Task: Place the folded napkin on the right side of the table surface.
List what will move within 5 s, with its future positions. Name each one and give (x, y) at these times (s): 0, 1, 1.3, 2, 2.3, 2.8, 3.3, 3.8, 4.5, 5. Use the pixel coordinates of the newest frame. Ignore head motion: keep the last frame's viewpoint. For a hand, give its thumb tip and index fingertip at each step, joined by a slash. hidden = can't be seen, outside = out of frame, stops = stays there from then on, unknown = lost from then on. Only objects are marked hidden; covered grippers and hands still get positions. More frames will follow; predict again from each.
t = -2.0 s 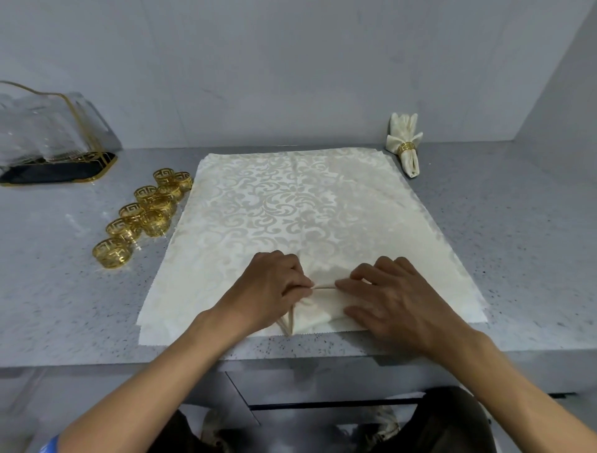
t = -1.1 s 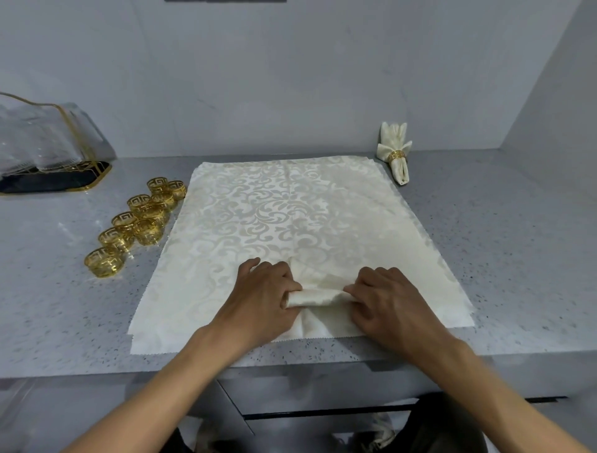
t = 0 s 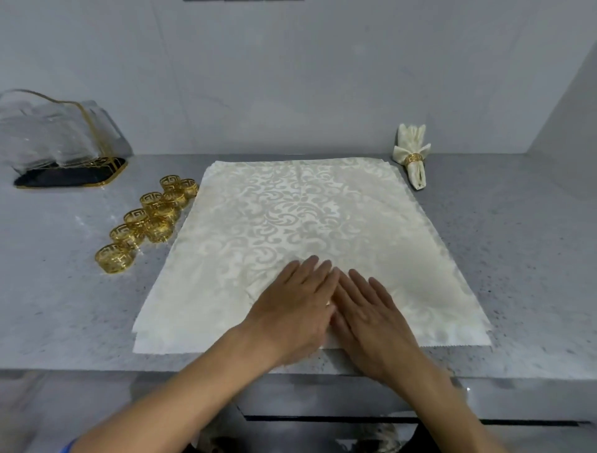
cream patterned napkin: (328, 297) (333, 300) (335, 298) (326, 279) (326, 280) (302, 278) (298, 280) (319, 288) (321, 286) (333, 282)
gold napkin ring: (115, 258) (115, 258) (115, 258) (115, 258) (115, 258) (115, 258) (113, 246) (316, 260) (341, 257) (359, 252)
left hand: (329, 299)/(329, 261) (329, 327)/(326, 269) (313, 326)/(325, 279) (299, 270)/(292, 267) (298, 272)/(298, 258) (287, 270)/(285, 252) (125, 249)/(124, 248) (311, 274)/(315, 275) (296, 292)/(319, 266) (312, 274)/(320, 263)
right hand: (332, 307)/(328, 270) (362, 314)/(353, 307) (359, 308)/(354, 308) (366, 278)/(362, 271) (367, 283)/(368, 287) (309, 317)/(315, 291) (310, 316)/(312, 292) (333, 293)/(324, 272) (340, 268)/(341, 266) (371, 237)/(367, 254)

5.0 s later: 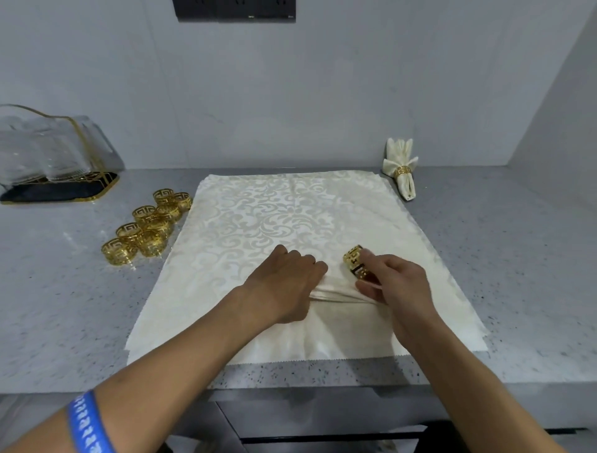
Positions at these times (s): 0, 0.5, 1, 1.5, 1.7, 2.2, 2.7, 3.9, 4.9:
cream patterned napkin: (331, 292) (333, 290) (343, 280) (327, 301) (324, 306) (334, 314) (327, 270) (323, 278) (324, 280)
gold napkin ring: (356, 262) (398, 289) (393, 300) (341, 304) (341, 308) (341, 313) hidden (324, 285) (325, 285)
left hand: (310, 285)/(317, 274) (303, 285)/(310, 275) (315, 267)/(315, 268) (315, 307)/(331, 294) (305, 322)/(313, 292) (342, 330)/(339, 293) (304, 284)/(327, 289) (303, 285)/(299, 285) (272, 286)/(268, 265)
right hand: (368, 247)/(363, 264) (397, 303)/(392, 273) (397, 320)/(383, 285) (347, 326)/(336, 286) (356, 319)/(350, 295) (349, 314)/(345, 305) (341, 316)/(349, 319) (345, 280)/(349, 281) (374, 256)/(383, 265)

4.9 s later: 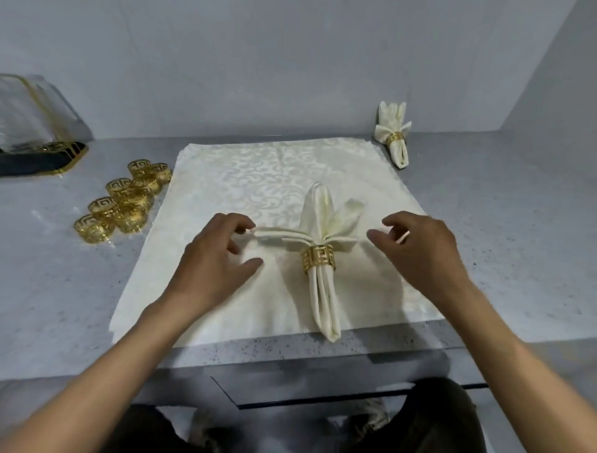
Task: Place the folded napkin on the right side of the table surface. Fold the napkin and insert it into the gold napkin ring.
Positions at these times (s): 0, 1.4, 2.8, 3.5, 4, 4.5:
cream patterned napkin: (319, 252) (428, 129) stops
gold napkin ring: (318, 257) (428, 134) stops
cream patterned napkin: (282, 219) (282, 219) (282, 219) (294, 204) (298, 245) (294, 236)
left hand: (263, 260)/(258, 238) (349, 178)/(344, 173) (268, 294)/(263, 294) (185, 272)/(192, 272) (171, 251)/(175, 250) (227, 290)/(241, 275)
right hand: (369, 226)/(378, 235) (430, 143)/(433, 154) (339, 278)/(340, 278) (419, 253)/(413, 262) (413, 231)/(412, 228) (366, 271)/(356, 268)

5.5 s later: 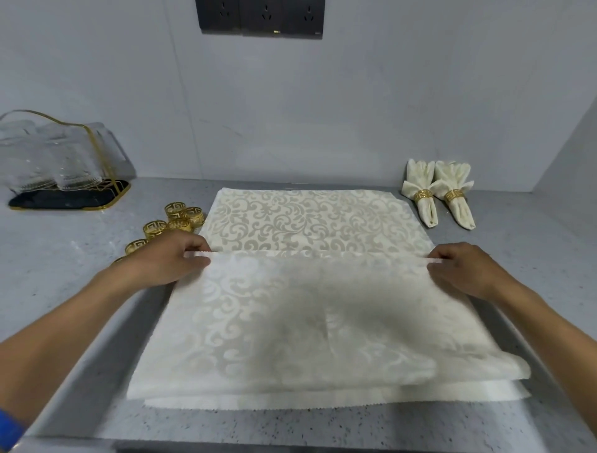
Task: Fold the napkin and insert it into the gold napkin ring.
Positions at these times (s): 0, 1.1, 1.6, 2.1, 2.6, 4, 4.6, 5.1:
cream patterned napkin: (322, 318) (321, 309) (321, 309) (321, 309) (321, 309) (331, 309) (326, 312) (325, 312)
left hand: (208, 261)/(210, 264) (292, 353)/(285, 303) (298, 346)/(288, 300) (238, 345)/(228, 303) (212, 320)/(213, 292) (268, 291)/(273, 261) (167, 367)/(174, 351) (159, 374)/(159, 371)
right hand: (431, 263)/(427, 267) (325, 333)/(330, 297) (310, 341)/(316, 297) (423, 344)/(432, 309) (258, 344)/(263, 307) (305, 265)/(302, 277) (322, 310)/(310, 307) (316, 336)/(309, 336)

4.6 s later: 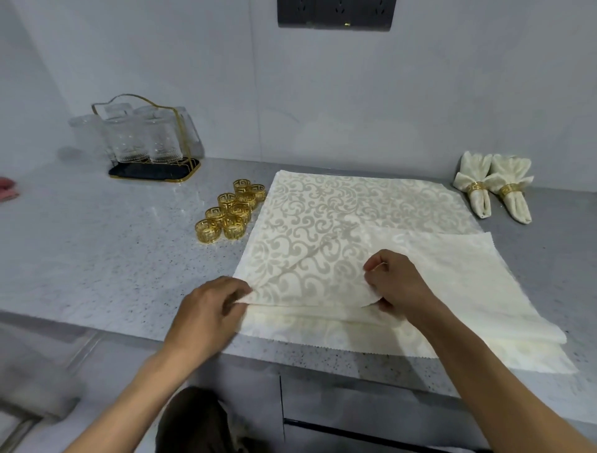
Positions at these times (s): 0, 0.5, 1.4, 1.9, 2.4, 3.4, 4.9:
cream patterned napkin: (382, 276) (383, 275) (377, 273) (371, 271) (374, 273) (380, 277) (395, 301)
left hand: (246, 306)/(252, 294) (240, 310)/(242, 306) (334, 277)/(327, 251) (354, 295)/(338, 253) (362, 299)/(341, 251) (372, 322)/(381, 321) (300, 306)/(333, 309)
right hand: (376, 276)/(366, 273) (370, 298)/(364, 296) (365, 297)/(363, 300) (360, 237)/(358, 222) (472, 246)/(477, 239) (462, 301)/(465, 293) (415, 335)/(404, 339)

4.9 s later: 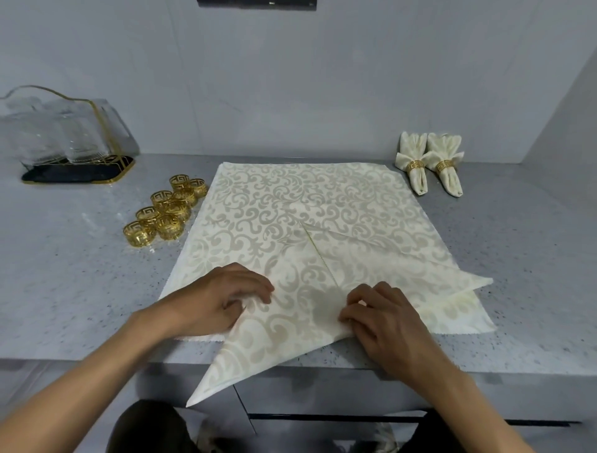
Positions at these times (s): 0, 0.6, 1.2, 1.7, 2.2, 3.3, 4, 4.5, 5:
cream patterned napkin: (328, 285) (335, 272) (341, 268) (339, 270) (345, 271) (328, 260) (313, 260) (314, 270) (317, 274)
left hand: (239, 302)/(272, 301) (276, 259)/(263, 281) (303, 231)/(293, 217) (290, 238)/(302, 226) (358, 328)/(356, 334) (326, 322)/(324, 333) (316, 316)/(318, 322) (261, 245)/(274, 235) (289, 280)/(287, 275)
right hand: (353, 315)/(344, 321) (325, 302)/(336, 292) (340, 302)/(339, 303) (341, 300)/(336, 303) (429, 269)/(441, 264) (352, 233)/(354, 238) (333, 232)/(329, 233) (345, 288)/(349, 287) (342, 287)/(353, 275)

